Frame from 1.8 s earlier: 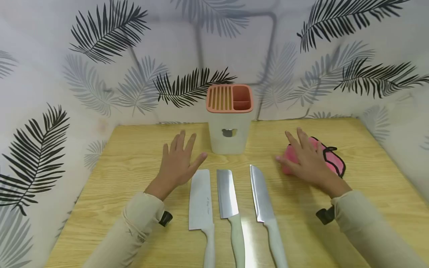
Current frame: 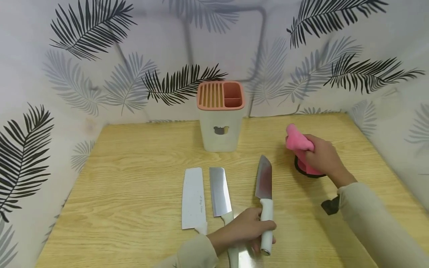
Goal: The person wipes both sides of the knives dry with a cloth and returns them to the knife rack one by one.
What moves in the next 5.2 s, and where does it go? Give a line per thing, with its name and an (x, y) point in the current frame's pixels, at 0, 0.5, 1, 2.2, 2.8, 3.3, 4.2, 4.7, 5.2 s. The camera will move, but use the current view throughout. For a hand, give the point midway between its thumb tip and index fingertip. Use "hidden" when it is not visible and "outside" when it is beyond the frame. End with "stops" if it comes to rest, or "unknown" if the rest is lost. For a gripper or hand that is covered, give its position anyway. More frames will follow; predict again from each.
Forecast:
pointed steel knife with white handle: (265, 199) (258, 183) (260, 191) (254, 177) (263, 186) (254, 182) (257, 179) (257, 180) (254, 171)
pink cloth with black trim: (303, 150) (265, 166) (259, 160) (254, 170) (275, 148) (308, 129) (267, 160) (286, 126) (311, 121)
left hand: (270, 218) (267, 202) (268, 210) (263, 205) (263, 215) (260, 201) (256, 204) (255, 207) (256, 190)
right hand: (297, 142) (266, 162) (262, 165) (259, 172) (276, 147) (300, 127) (267, 160) (287, 124) (305, 122)

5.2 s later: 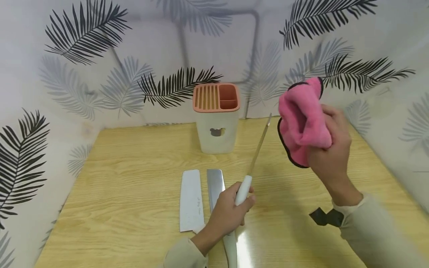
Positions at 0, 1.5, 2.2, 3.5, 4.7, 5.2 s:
pointed steel knife with white handle: (250, 171) (246, 168) (252, 167) (258, 172) (246, 180) (230, 166)
pink cloth with black trim: (304, 121) (323, 119) (252, 167) (261, 172) (288, 160) (276, 168)
left hand: (253, 190) (251, 185) (250, 199) (253, 204) (244, 189) (239, 210)
right hand: (299, 122) (321, 118) (254, 161) (259, 168) (285, 150) (266, 170)

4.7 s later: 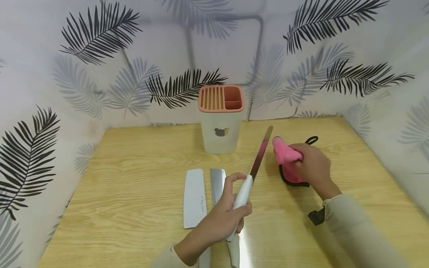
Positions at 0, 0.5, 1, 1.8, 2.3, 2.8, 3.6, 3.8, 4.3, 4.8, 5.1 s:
pointed steel knife with white handle: (250, 178) (235, 164) (233, 164) (208, 99) (213, 92) (218, 92) (218, 94) stops
pink cloth with black trim: (291, 159) (279, 167) (279, 167) (280, 175) stops
left hand: (248, 186) (244, 205) (244, 212) (213, 117) (218, 100) (226, 95) (224, 90) (224, 91) (223, 92) (226, 149) (233, 212)
right hand: (287, 151) (269, 171) (271, 169) (248, 112) (237, 104) (238, 105) (238, 105) (238, 106) (238, 107) (239, 107) (252, 134)

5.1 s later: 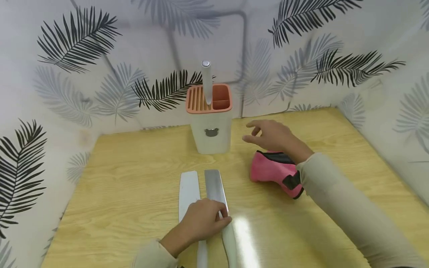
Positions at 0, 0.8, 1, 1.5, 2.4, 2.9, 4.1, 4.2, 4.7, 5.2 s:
steel cleaver with cream handle: (221, 210) (231, 202) (235, 199) (235, 194) (243, 192) (230, 180) (222, 171) (221, 166) (235, 181) (228, 170)
pink cloth with black trim: (276, 171) (272, 160) (276, 159) (263, 152) (261, 140) hidden (226, 158) (219, 167) (240, 139) (293, 120)
left hand: (227, 213) (231, 221) (238, 217) (242, 206) (251, 215) (241, 200) (234, 191) (235, 192) (242, 204) (236, 189)
right hand: (243, 133) (267, 160) (270, 152) (268, 142) (267, 133) unknown

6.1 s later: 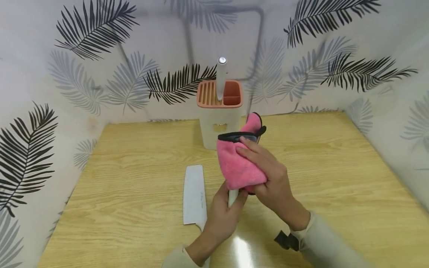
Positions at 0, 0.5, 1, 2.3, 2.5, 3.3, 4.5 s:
steel cleaver with cream handle: (236, 180) (246, 173) hidden (242, 171) (244, 168) (234, 169) (188, 136)
pink cloth with black trim: (241, 156) (277, 114) (242, 173) (246, 166) (252, 163) (282, 142) (273, 167)
left hand: (245, 185) (249, 195) unknown
right hand: (240, 155) (280, 111) (236, 179) (244, 171) (247, 170) (282, 137) (236, 112)

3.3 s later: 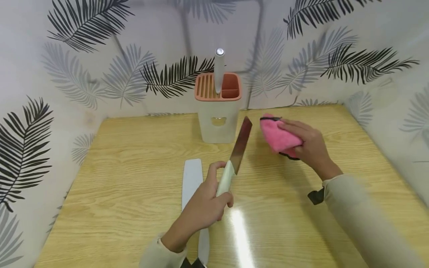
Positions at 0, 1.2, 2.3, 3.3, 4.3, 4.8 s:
steel cleaver with cream handle: (233, 164) (186, 130) (209, 80) (212, 83) stops
all-white cleaver: (191, 194) (191, 194) (191, 194) (191, 194) (191, 194) (195, 206)
pink cloth with black trim: (281, 136) (272, 161) (272, 161) (272, 161) (272, 161) (272, 156)
left hand: (231, 174) (180, 144) (214, 65) (215, 78) (204, 197) (205, 224)
right hand: (281, 131) (234, 106) (235, 106) (235, 106) (248, 128) (264, 167)

